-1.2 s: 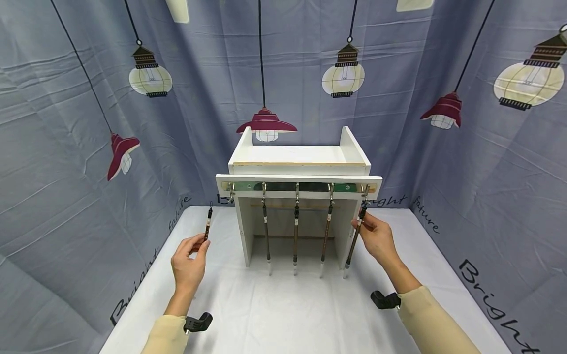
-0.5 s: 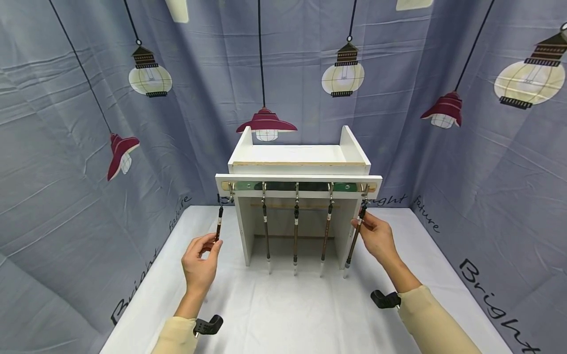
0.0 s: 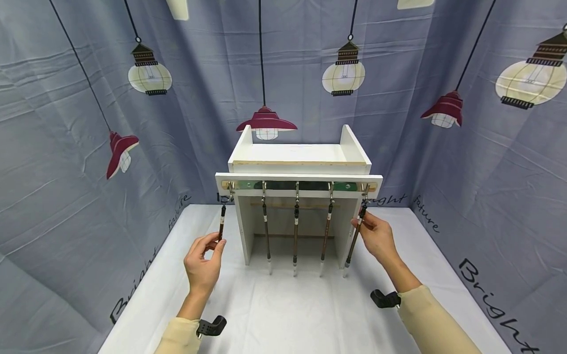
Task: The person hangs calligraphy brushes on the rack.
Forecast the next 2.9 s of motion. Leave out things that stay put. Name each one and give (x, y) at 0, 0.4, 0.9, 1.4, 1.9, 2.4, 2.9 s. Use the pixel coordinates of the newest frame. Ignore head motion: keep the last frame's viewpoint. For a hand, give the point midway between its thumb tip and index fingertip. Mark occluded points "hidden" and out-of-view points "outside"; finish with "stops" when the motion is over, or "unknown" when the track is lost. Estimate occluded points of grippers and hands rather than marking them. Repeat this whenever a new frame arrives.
brown calligraphy brush: (220, 240) (223, 238) (225, 238) (229, 236) (235, 235) (238, 232) (238, 231)
left hand: (229, 238) (231, 237) (233, 237) (238, 236) (243, 232) (247, 230) (246, 230)

